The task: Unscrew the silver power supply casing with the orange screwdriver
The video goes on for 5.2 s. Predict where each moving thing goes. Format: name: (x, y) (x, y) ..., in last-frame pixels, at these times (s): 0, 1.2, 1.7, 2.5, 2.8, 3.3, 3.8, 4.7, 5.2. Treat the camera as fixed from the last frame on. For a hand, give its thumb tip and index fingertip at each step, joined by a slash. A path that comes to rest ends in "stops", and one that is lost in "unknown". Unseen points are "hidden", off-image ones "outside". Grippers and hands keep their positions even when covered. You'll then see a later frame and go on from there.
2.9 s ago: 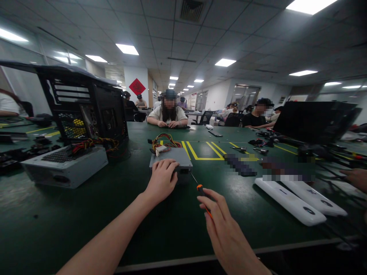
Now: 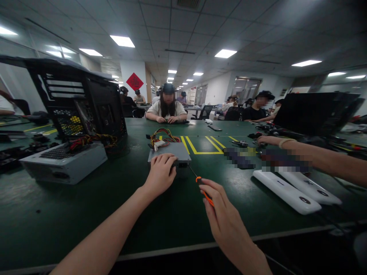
right hand: (209, 198)/(201, 186) (208, 198)/(206, 187) (208, 199)/(202, 185) (205, 199)/(202, 187) (205, 197)/(205, 188) (206, 197)/(206, 189) (207, 197)/(206, 189) (208, 196)/(205, 186) (204, 201)/(193, 190)

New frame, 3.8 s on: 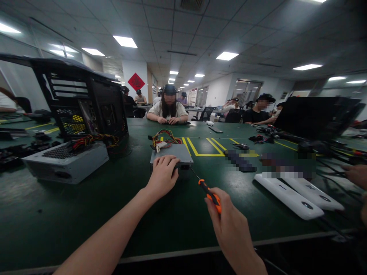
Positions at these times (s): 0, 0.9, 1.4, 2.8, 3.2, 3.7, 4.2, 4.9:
right hand: (210, 200)/(209, 192) (211, 200)/(208, 189) (207, 205)/(196, 193) (210, 202)/(207, 190) (213, 199)/(209, 188) (212, 201)/(207, 189) (209, 201)/(205, 190) (209, 204)/(202, 190)

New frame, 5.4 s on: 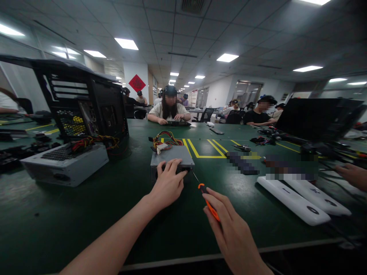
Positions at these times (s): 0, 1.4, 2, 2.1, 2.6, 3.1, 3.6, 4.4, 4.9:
left hand: (181, 179)/(189, 172) (177, 172)/(182, 170) (178, 173)/(183, 172) stops
right hand: (211, 209)/(202, 196) (213, 207)/(208, 195) (213, 205)/(207, 193) (214, 203)/(210, 191) (215, 202)/(210, 193) (213, 201)/(209, 193) (212, 203)/(207, 193) (209, 207)/(206, 193) (208, 208)/(204, 195)

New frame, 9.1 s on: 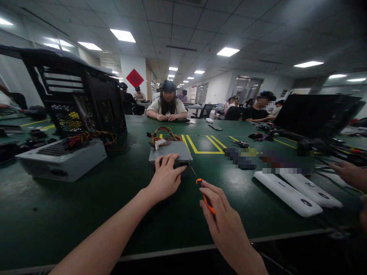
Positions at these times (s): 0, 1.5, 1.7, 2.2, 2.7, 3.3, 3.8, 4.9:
left hand: (179, 174)/(187, 167) (181, 169)/(187, 163) (176, 166)/(180, 154) (177, 169)/(181, 158) (181, 174)/(189, 169) (180, 176)/(191, 167) (181, 178)/(190, 167) (182, 179)/(190, 167)
right hand: (206, 202)/(200, 190) (210, 198)/(207, 185) (209, 199)/(205, 185) (211, 197)/(211, 187) (213, 197)/(211, 187) (211, 199)/(208, 186) (213, 196)/(210, 186) (209, 198)/(207, 187)

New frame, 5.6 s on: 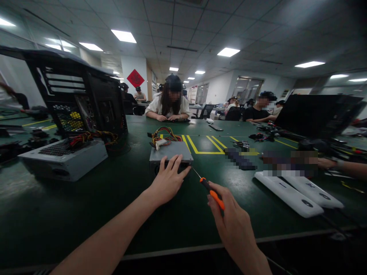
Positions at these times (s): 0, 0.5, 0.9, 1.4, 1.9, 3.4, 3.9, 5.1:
orange and black screwdriver: (205, 183) (205, 183) (205, 183) (210, 181) (215, 182) (208, 188) (206, 190) (209, 190)
right hand: (212, 198)/(209, 187) (211, 198)/(208, 187) (210, 199)/(207, 187) (220, 198)/(217, 186) (228, 199)/(224, 187) (220, 201)/(215, 191) (218, 201)/(213, 193) (223, 202)/(217, 194)

